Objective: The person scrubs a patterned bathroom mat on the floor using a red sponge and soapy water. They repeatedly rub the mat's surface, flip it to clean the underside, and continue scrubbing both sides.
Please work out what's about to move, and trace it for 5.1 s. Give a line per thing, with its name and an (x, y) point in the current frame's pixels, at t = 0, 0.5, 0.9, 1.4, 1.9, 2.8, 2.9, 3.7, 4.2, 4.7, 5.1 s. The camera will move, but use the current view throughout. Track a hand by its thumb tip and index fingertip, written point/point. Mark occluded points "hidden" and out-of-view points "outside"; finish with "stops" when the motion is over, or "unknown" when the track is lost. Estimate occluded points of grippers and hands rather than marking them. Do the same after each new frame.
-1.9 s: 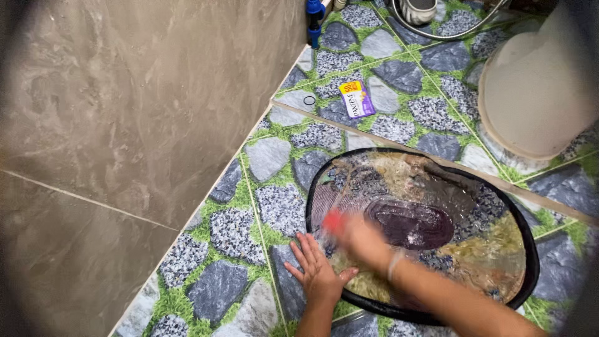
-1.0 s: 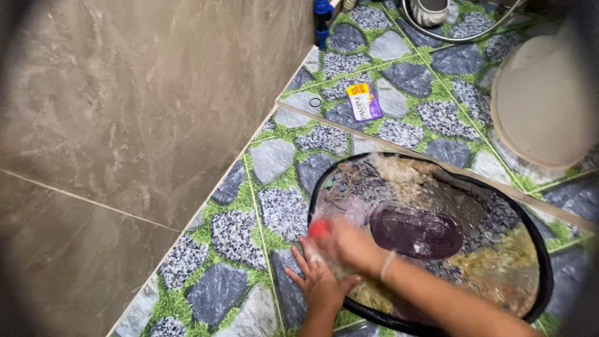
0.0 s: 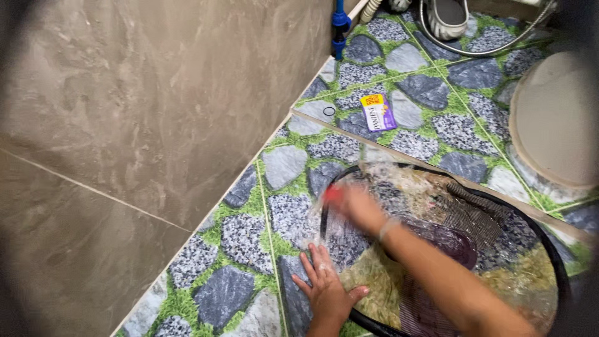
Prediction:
red scrub brush: (334, 195) (363, 167) (351, 181) (410, 205) (455, 236) (347, 249) (442, 272) (451, 265) (528, 279) (498, 252) (443, 246)
left hand: (371, 291)/(319, 250) (374, 292)/(321, 252) (373, 289)/(319, 249) (371, 292)/(321, 251) (352, 285)/(343, 238) (328, 288)/(339, 219) (330, 288)/(338, 217) (352, 275)/(337, 216) (350, 281)/(343, 214) (349, 289)/(340, 219) (359, 255)/(350, 215)
right hand: (335, 206)/(332, 202) (354, 175)/(354, 172) (353, 195)/(349, 191) (399, 213)/(403, 214) (445, 237)/(434, 246) (344, 256)/(350, 256) (438, 273)/(424, 273) (437, 272)/(437, 263) (498, 262)/(489, 265) (471, 256)/(477, 246) (430, 257)/(425, 245)

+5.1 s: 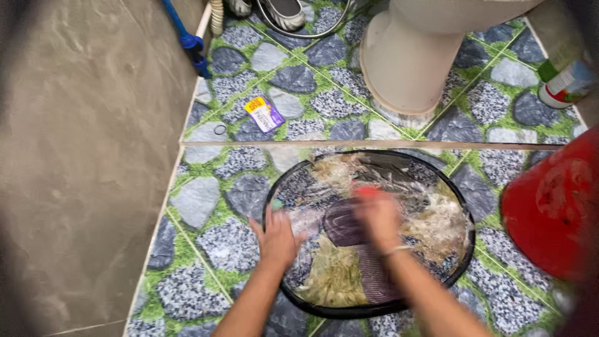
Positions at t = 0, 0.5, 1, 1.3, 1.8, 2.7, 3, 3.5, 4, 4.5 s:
red scrub brush: (368, 194) (357, 179) (365, 185) (364, 178) (359, 162) (332, 172) (300, 185) (294, 175) (307, 161) (343, 143)
left hand: (309, 233)/(284, 202) (314, 247)/(286, 196) (312, 245)/(282, 195) (315, 242)/(275, 197) (315, 242)/(274, 195) (315, 243)/(276, 195) stops
right hand: (361, 207)/(356, 200) (347, 179)/(344, 182) (354, 193)/(360, 185) (357, 184)/(355, 186) (351, 160)/(345, 167) (327, 176)/(327, 175) (307, 182)/(308, 177) (297, 183)/(296, 177) (306, 177)/(301, 169) (325, 156)/(325, 150)

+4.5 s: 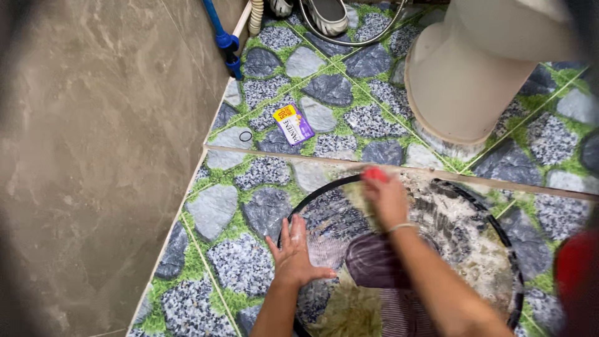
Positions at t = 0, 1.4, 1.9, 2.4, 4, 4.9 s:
red scrub brush: (375, 176) (392, 184) (402, 205) (400, 223) (452, 247) (317, 218)
right hand: (354, 188)/(355, 181) (375, 196)/(377, 196) (385, 221)/(383, 211) (389, 237)/(390, 232) (428, 246)/(421, 246) (327, 228)/(329, 218)

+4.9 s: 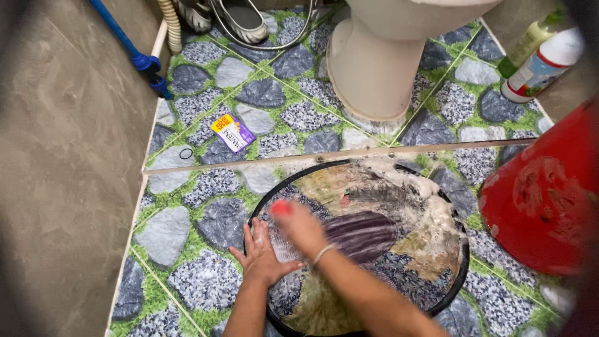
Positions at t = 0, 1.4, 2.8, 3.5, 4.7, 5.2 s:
red scrub brush: (282, 210) (309, 177) (386, 193) (363, 210) (322, 195) (317, 189)
left hand: (302, 270)/(263, 222) (306, 267)/(265, 220) (314, 264)/(282, 210) stops
right hand: (293, 216)/(293, 207) (310, 183)/(305, 189) (374, 192)/(368, 196) (355, 217)/(359, 211) (316, 207)/(319, 198) (310, 202)/(313, 191)

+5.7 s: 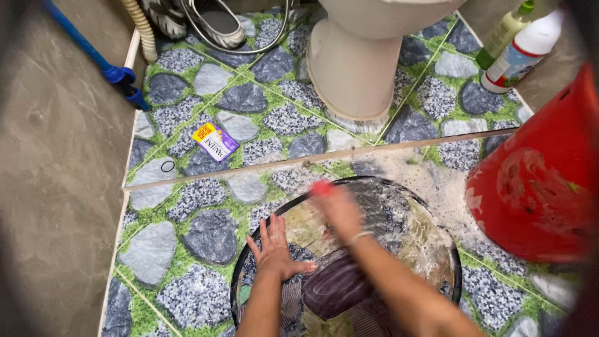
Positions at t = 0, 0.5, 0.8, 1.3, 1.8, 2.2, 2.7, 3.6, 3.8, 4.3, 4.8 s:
red scrub brush: (322, 190) (325, 189) (353, 186) (359, 191) (366, 201) (415, 197) (398, 189) (321, 180) (394, 174) (405, 184) (412, 206)
right hand: (316, 203)/(322, 204) (322, 196)/(332, 200) (344, 197)/(345, 200) (347, 196)/(350, 210) (355, 219)/(352, 203) (399, 191)/(397, 197) (385, 190)/(384, 187) (319, 193)/(322, 195) (382, 181)/(383, 175) (390, 190)/(391, 186) (398, 215)/(395, 202)

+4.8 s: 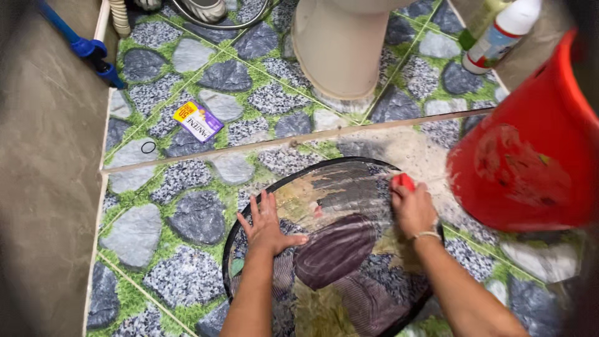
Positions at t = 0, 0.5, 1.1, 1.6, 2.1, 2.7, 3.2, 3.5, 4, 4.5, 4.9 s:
red scrub brush: (403, 183) (425, 195) (390, 180) (413, 172) (409, 165) (368, 226) (352, 191) (342, 202) (354, 202) (305, 216) (319, 193)
oval patchwork mat with black trim: (334, 252) (334, 252) (334, 252) (334, 252) (334, 252) (346, 250) (362, 239) (375, 245) (370, 241) stops
left hand: (306, 245)/(268, 192) (307, 244)/(269, 191) (308, 243)/(269, 190) (309, 243)/(269, 189) (309, 243)/(271, 190) (274, 224)/(268, 213) (341, 295)/(335, 291) (360, 273)/(354, 272) (270, 213)/(261, 213) (281, 243)/(262, 223) (306, 251)/(265, 214)
right hand: (390, 193)/(387, 181) (407, 200)/(404, 195) (379, 188)/(372, 185) (401, 177)/(400, 173) (398, 171)/(400, 157) (355, 244)/(366, 222) (361, 211)/(342, 189) (352, 221)/(338, 201) (356, 221)/(351, 206) (313, 236)/(302, 223) (329, 209)/(319, 199)

